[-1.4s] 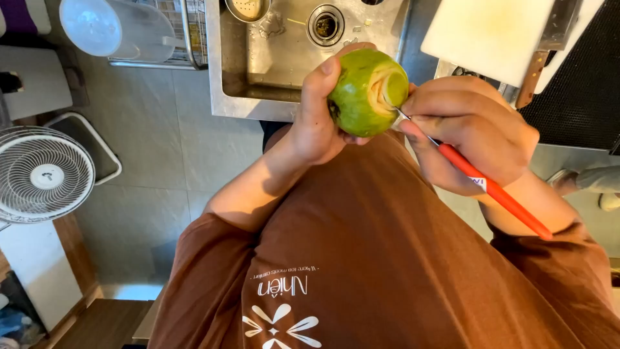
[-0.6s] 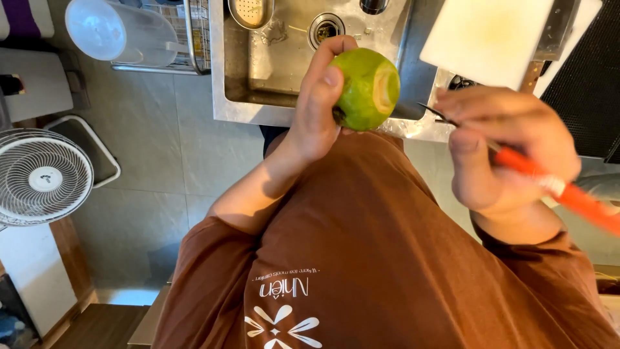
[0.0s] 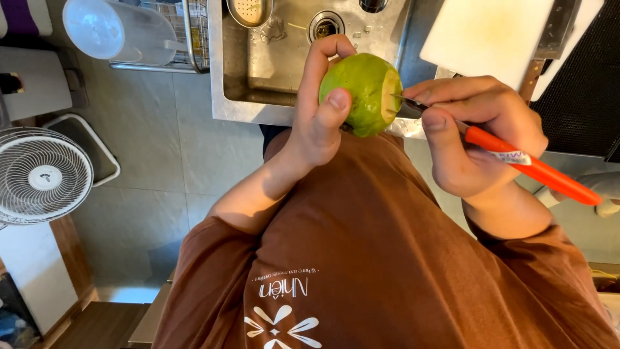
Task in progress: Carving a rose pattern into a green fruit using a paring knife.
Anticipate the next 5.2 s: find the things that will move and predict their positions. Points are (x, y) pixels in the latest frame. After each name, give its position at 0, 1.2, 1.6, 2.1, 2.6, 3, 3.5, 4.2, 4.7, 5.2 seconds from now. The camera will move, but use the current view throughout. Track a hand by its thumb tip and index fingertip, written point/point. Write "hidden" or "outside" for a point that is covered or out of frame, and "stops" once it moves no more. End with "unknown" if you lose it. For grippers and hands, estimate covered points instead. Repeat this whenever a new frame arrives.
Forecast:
round green fruit: (362, 94) (370, 93) (372, 91) (371, 90) (371, 88) (373, 86) (377, 85) (378, 79) (378, 77) (375, 82)
orange-handled paring knife: (494, 146) (481, 158) (477, 155) (475, 152) (478, 150) (466, 152) (473, 156) (478, 148) (460, 164) (444, 170)
left hand: (342, 98)/(350, 57) (338, 76)/(367, 61) (339, 63)/(371, 50) (339, 55)/(371, 47) (341, 50)/(376, 52) (345, 46)/(381, 70) (346, 43)/(387, 53) (348, 29)/(394, 78) (338, 34)/(395, 77) (335, 40)/(393, 85)
right hand: (429, 106)/(447, 111) (415, 108)/(436, 121) (414, 102)/(434, 119) (412, 102)/(432, 118) (413, 102)/(436, 117) (409, 100)/(435, 123) (413, 101)/(430, 118) (415, 98)/(431, 116) (416, 114)/(432, 122) (419, 101)/(434, 124)

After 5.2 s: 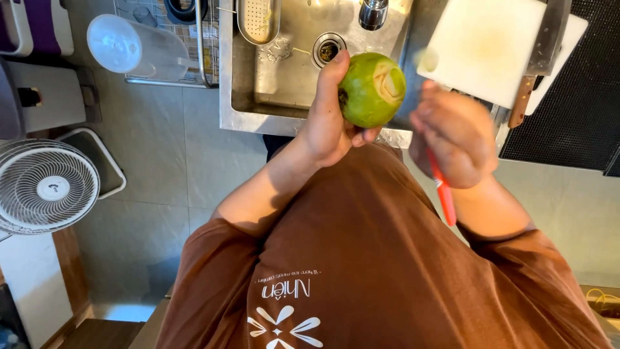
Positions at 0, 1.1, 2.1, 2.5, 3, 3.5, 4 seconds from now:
round green fruit: (372, 90) (364, 87) (366, 87) (368, 88) (368, 90) (365, 86) (359, 84)
orange-handled paring knife: (437, 171) (438, 166) (432, 161) (432, 159) (429, 161) (461, 156) (475, 111)
left hand: (335, 51)/(388, 94) (318, 74)/(351, 53) (322, 74)/(355, 52) (320, 69)/(359, 54) (319, 68)/(362, 50) (320, 67)/(357, 55) (311, 55)/(373, 82)
right hand: (412, 106)/(426, 128) (401, 127)/(419, 127) (388, 114)/(411, 125) (388, 112)/(412, 124) (386, 116)/(409, 124) (412, 111)/(430, 116) (440, 68)/(453, 72)

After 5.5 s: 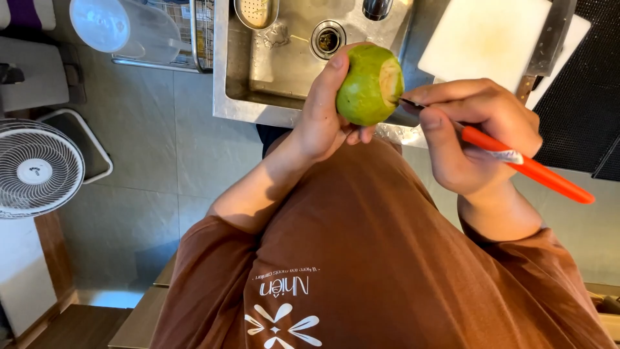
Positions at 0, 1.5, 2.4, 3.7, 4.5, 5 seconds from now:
round green fruit: (370, 85) (369, 89) (369, 83) (363, 91) (365, 82) (359, 79)
orange-handled paring knife: (489, 144) (471, 151) (464, 166) (453, 145) (427, 190) (430, 176)
left hand: (333, 55)/(379, 52) (342, 50)/(386, 91) (333, 44)/(393, 90) (320, 63)/(365, 61) (326, 57)/(357, 42) (320, 57)/(350, 42)
right hand: (425, 102)/(442, 115) (411, 111)/(430, 122) (416, 123)/(435, 127) (418, 98)/(434, 103) (393, 138)/(418, 145) (389, 124)/(413, 129)

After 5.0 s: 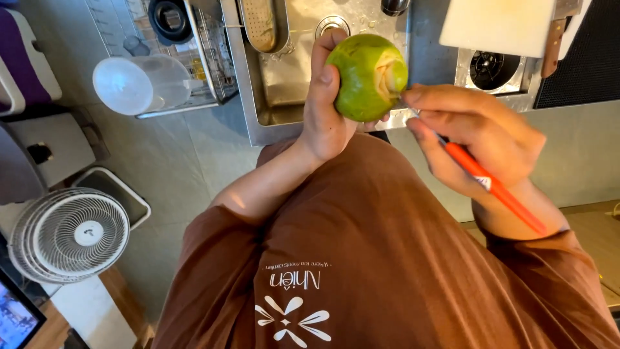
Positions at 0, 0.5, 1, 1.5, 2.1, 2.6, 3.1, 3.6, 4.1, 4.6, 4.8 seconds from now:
round green fruit: (367, 78) (371, 77) (379, 82) (380, 84) (385, 89) (385, 88) (378, 83) stops
orange-handled paring knife: (465, 160) (470, 151) (474, 161) (477, 162) (488, 159) (489, 161) (512, 124) (501, 130) (502, 140) (494, 141) (494, 149)
left hand: (323, 69)/(349, 43) (328, 59)/(360, 40) (335, 52)/(376, 37) (339, 53)/(381, 39) (351, 48)/(412, 91) (356, 46)/(413, 95) (346, 48)/(385, 42) (344, 55)/(379, 42) (345, 57)/(379, 48) (342, 46)/(383, 42) (345, 49)/(383, 50)
right hand: (409, 116)/(435, 117) (408, 106)/(438, 116) (414, 116)/(446, 123) (418, 114)/(441, 121) (420, 113)/(451, 125) (420, 115)/(444, 120) (464, 105)/(474, 98) (450, 102)/(465, 103) (451, 111)/(466, 110) (435, 105)/(453, 111) (431, 111)/(450, 118)

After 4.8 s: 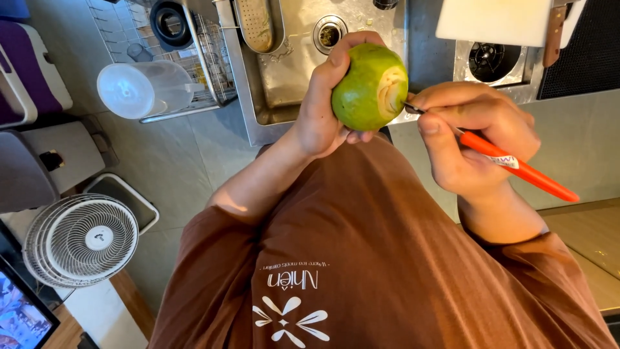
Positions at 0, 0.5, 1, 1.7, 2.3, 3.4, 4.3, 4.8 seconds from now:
orange-handled paring knife: (486, 148) (474, 149) (482, 147) (480, 132) (456, 168) (488, 136) (480, 149) (458, 128)
left hand: (337, 51)/(376, 51) (340, 45)/(384, 43) (337, 35)/(389, 87) (335, 35)/(392, 79) (335, 46)/(381, 39) (327, 34)/(389, 53) (335, 30)/(392, 97) (323, 45)/(364, 47)
right hand: (422, 111)/(442, 118) (410, 105)/(433, 116) (417, 107)/(438, 113) (443, 101)/(457, 94) (406, 120)/(427, 124) (426, 96)/(442, 102) (411, 111)/(434, 120) (421, 75)/(428, 86)

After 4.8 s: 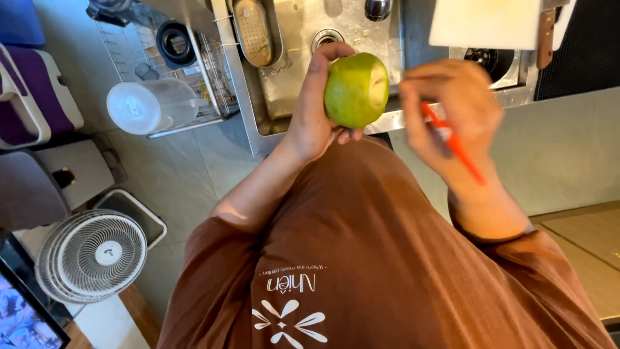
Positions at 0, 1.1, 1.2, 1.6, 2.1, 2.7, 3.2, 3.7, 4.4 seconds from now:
round green fruit: (356, 90) (348, 90) (347, 90) (348, 90) (352, 94) (356, 93) (360, 100) (362, 105) (362, 108)
orange-handled paring knife: (443, 129) (422, 168) (422, 170) (426, 177) (427, 174) (428, 172) (438, 179) (440, 178) (452, 180)
left hand: (311, 54)/(352, 55) (301, 57)/(354, 58) (299, 59)/(350, 60) (303, 60)/(350, 57) (309, 61)/(358, 59) (315, 59)/(366, 56) (326, 64)/(373, 69) (333, 65)/(377, 87) (336, 63)/(382, 88)
right hand: (404, 80)/(412, 90) (374, 127)/(393, 128) (375, 127)/(390, 125) (378, 124)/(392, 124) (375, 129)/(395, 127) (378, 133)/(395, 126) (386, 138)/(400, 132) (385, 136)/(400, 134) (392, 141)/(410, 139)

